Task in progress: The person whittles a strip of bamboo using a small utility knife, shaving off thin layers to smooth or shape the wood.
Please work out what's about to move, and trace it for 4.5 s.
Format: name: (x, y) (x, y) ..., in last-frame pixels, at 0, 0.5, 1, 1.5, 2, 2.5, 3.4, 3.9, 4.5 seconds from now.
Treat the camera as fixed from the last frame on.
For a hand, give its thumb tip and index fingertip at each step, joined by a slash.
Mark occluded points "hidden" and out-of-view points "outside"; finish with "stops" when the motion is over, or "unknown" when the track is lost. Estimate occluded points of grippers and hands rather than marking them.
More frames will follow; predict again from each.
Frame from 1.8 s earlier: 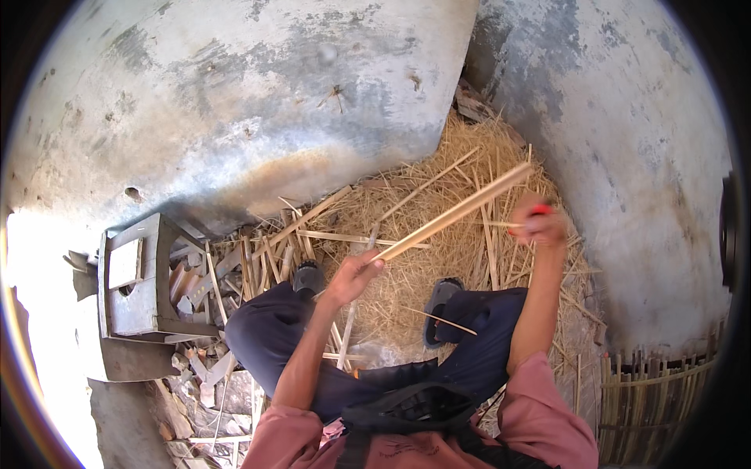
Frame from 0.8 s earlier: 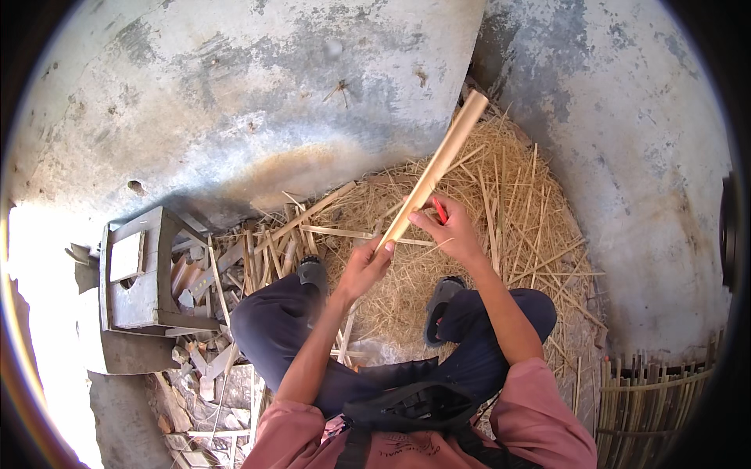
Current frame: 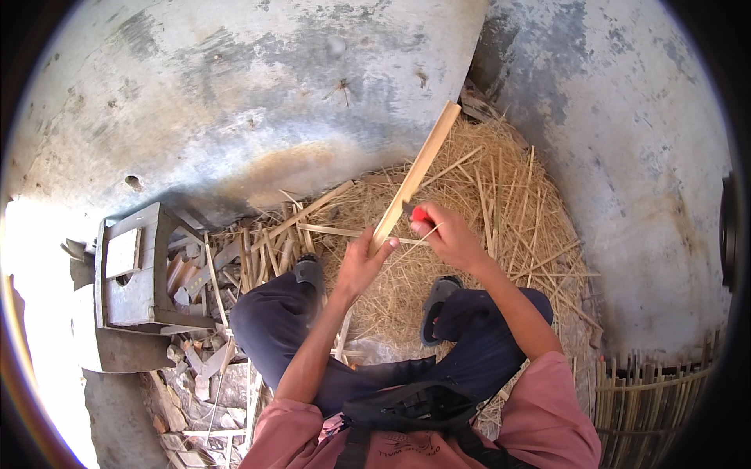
red utility knife: (420, 215) (395, 242) (392, 244) (394, 245) (395, 242) (395, 241) (401, 230) (405, 227) (433, 203)
left hand: (398, 240)/(382, 240) (404, 260)/(390, 245) (403, 262)/(389, 250) (393, 257)/(386, 249) (395, 256)/(385, 246) (397, 255)/(386, 244) (404, 247)/(387, 247) (406, 248)/(385, 248) (405, 258)/(385, 255)
right hand: (414, 225)/(419, 216) (393, 253)/(395, 241) (394, 254)/(396, 244) (392, 252)/(399, 244) (392, 253)/(400, 244) (393, 250)/(401, 245) (400, 240)/(405, 228) (403, 234)/(410, 225) (427, 211)/(433, 203)

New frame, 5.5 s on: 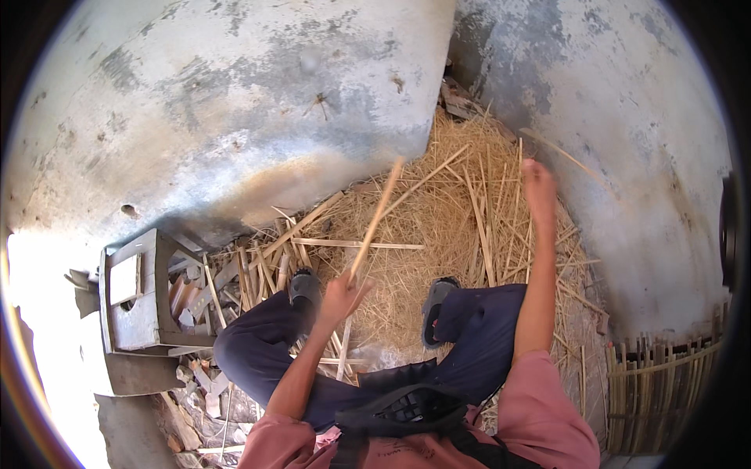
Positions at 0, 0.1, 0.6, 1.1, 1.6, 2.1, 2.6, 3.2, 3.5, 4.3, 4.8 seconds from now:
long bamboo strip: (375, 220) (365, 208) (409, 192) (420, 201) (448, 197) (479, 203) (454, 169) (398, 131) stops
red utility knife: (485, 187) (490, 185) (453, 193) (455, 196) (505, 189) (559, 191) (541, 192) (436, 215) (396, 251) (387, 259) (386, 257)
left hand: (374, 283)/(353, 286) (368, 271)/(349, 281) (375, 253)/(363, 262) (384, 258)/(378, 266) (364, 248)/(370, 244) (372, 263)/(370, 264) (363, 253)/(364, 259) (399, 282)/(377, 232) (398, 285)/(374, 225) (395, 271)/(374, 230) (389, 262)/(372, 230)
right hand: (528, 160)/(525, 166) (491, 179)/(496, 187) (430, 191)/(430, 180) (428, 196)/(427, 194) (489, 166)/(487, 166) (554, 160)/(555, 163) (549, 162)/(542, 155) (426, 222)/(431, 212) (389, 264)/(397, 247) (381, 274)/(388, 255) (382, 266)/(389, 254)

